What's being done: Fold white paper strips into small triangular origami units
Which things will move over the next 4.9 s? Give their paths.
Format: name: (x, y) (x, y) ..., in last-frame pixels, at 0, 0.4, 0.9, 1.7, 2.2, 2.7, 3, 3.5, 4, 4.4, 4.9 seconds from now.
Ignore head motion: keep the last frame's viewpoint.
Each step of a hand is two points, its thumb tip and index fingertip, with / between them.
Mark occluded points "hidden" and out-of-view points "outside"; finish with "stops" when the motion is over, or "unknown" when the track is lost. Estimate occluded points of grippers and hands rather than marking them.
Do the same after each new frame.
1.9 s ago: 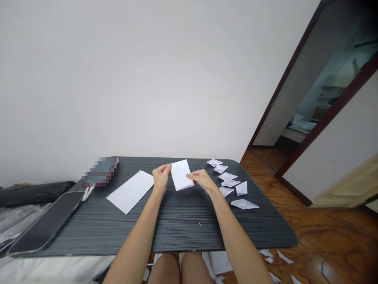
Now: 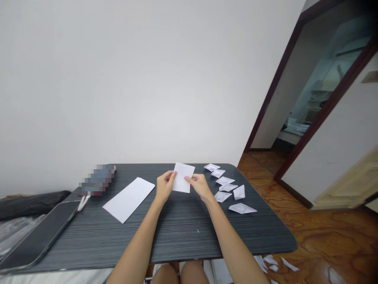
white folded paper piece: (183, 177) (184, 181) (185, 182) (187, 183) (188, 191) (189, 190) (190, 189) (190, 191) (182, 194) (175, 184) (185, 178)
left hand: (177, 174)/(179, 174) (177, 175)/(179, 173) (179, 174)/(182, 177) (179, 175)/(180, 181) (184, 182)/(185, 186) (184, 180)/(185, 187) (186, 182)/(187, 186) (187, 186)/(187, 189) (182, 182)/(181, 188) (170, 174)/(171, 181) (179, 177)/(182, 172)
right hand: (186, 175)/(183, 177) (190, 177)/(184, 174) (193, 179)/(185, 177) (193, 179)/(186, 179) (186, 180)/(184, 181) (186, 180)/(185, 182) (188, 178)/(187, 179) (186, 180)/(185, 184) (184, 186)/(184, 191) (187, 178)/(185, 179) (189, 175)/(186, 174)

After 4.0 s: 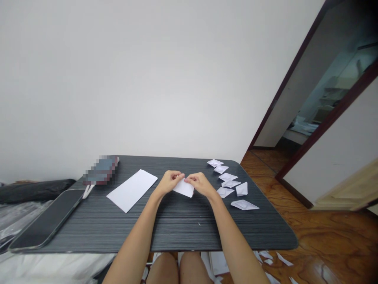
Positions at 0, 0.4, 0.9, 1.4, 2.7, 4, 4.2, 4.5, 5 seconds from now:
white folded paper piece: (184, 188) (177, 177) (188, 172) (189, 174) (189, 175) (187, 180) (186, 178) (190, 176) (190, 180)
left hand: (185, 176)/(184, 182) (173, 167)/(173, 174) (182, 170)/(185, 166) (182, 172)/(184, 166) (183, 174)/(184, 169) (185, 177)/(186, 171) (180, 174)/(182, 167) (182, 177)/(186, 174) (183, 174)/(185, 180)
right hand: (186, 179)/(187, 185) (190, 172)/(187, 173) (192, 169)/(189, 168) (192, 170)/(189, 168) (190, 172)/(189, 173) (188, 182)/(188, 165) (191, 181)/(187, 168) (193, 176)/(189, 175) (190, 179)/(184, 176)

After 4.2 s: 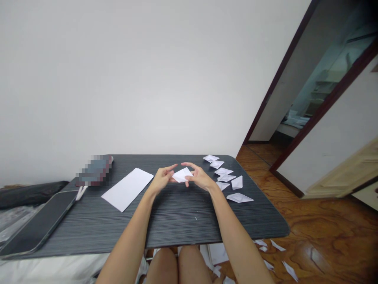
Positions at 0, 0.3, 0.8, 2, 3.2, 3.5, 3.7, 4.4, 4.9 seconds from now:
white folded paper piece: (182, 175) (185, 173) (186, 177) (187, 178) (186, 177) (184, 174) (183, 174) (180, 183) (184, 183)
left hand: (176, 171)/(178, 164) (178, 174)/(182, 171) (178, 171)/(181, 177) (180, 174)/(181, 178) (175, 168)/(179, 170) (179, 170)/(183, 169) (179, 170)/(181, 167) (177, 176)/(177, 173) (184, 189)/(184, 184)
right hand: (186, 177)/(183, 165) (189, 172)/(185, 172) (186, 176)/(180, 173) (187, 175)/(184, 174) (187, 170)/(185, 175) (185, 169)/(184, 170) (184, 170)/(183, 168) (184, 179)/(185, 179) (185, 182)/(184, 178)

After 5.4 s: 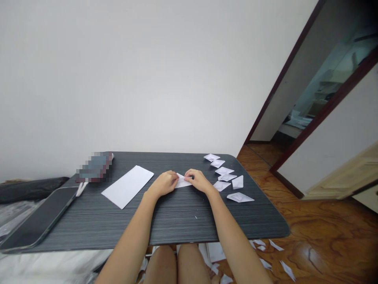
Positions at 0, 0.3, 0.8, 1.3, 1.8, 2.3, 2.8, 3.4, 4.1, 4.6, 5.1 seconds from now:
white folded paper piece: (182, 181) (181, 178) (181, 173) (182, 169) (183, 169) (182, 171) (181, 170) (181, 172) stops
left hand: (178, 180)/(180, 182) (171, 178)/(175, 177) (176, 174)/(175, 173) (179, 170)/(182, 166) (177, 167)/(180, 167) (184, 173)/(184, 169) (182, 171)/(184, 174) (183, 172)/(186, 175) (176, 178)/(178, 180) (173, 176)/(175, 177) (176, 180)/(183, 181)
right hand: (185, 179)/(185, 180) (186, 178)/(188, 178) (186, 175)/(188, 175) (186, 173)/(187, 172) (189, 168)/(194, 169) (185, 173)/(184, 166) (186, 172)/(186, 172) (187, 171)/(186, 166) (189, 177)/(187, 179) (189, 176)/(186, 174) (186, 176)/(182, 178)

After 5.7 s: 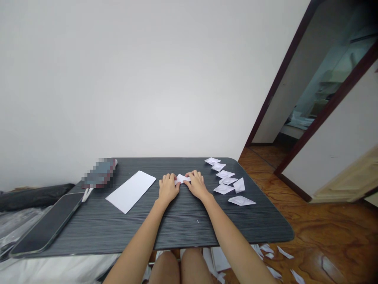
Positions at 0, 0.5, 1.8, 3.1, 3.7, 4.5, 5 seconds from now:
white folded paper piece: (182, 179) (182, 179) (182, 168) (185, 176) (183, 169) stops
left hand: (179, 182)/(177, 180) (181, 181)/(180, 181) (171, 169)/(174, 172) (176, 174)/(178, 173) (173, 174)/(174, 170) stops
right hand: (186, 181)/(186, 178) (184, 182)/(184, 180) (193, 169)/(190, 166) (192, 173)/(191, 172) (194, 170)/(193, 167) (190, 169)/(192, 169) (191, 170)/(190, 169)

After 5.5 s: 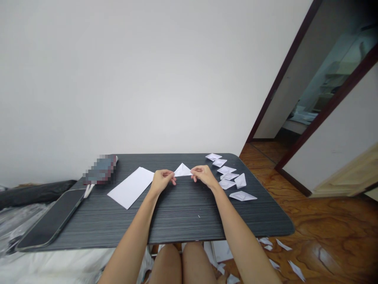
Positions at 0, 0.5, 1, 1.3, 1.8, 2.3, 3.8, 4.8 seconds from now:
white folded paper piece: (183, 171) (181, 173) (183, 168) (181, 172) (180, 172) (183, 178) (185, 176) (183, 180)
left hand: (175, 174)/(176, 176) (183, 179)/(182, 166) (182, 172)/(182, 165) (178, 171)/(179, 165) (175, 170)/(178, 166) (185, 177)/(183, 166) (183, 182)/(185, 172) (180, 180)/(181, 182)
right hand: (191, 172)/(190, 174) (189, 170)/(187, 170) (182, 171)/(178, 168) (184, 170)/(179, 167) (187, 171)/(178, 168) (183, 170)/(181, 170) (186, 175)/(188, 171) (187, 181)/(186, 183)

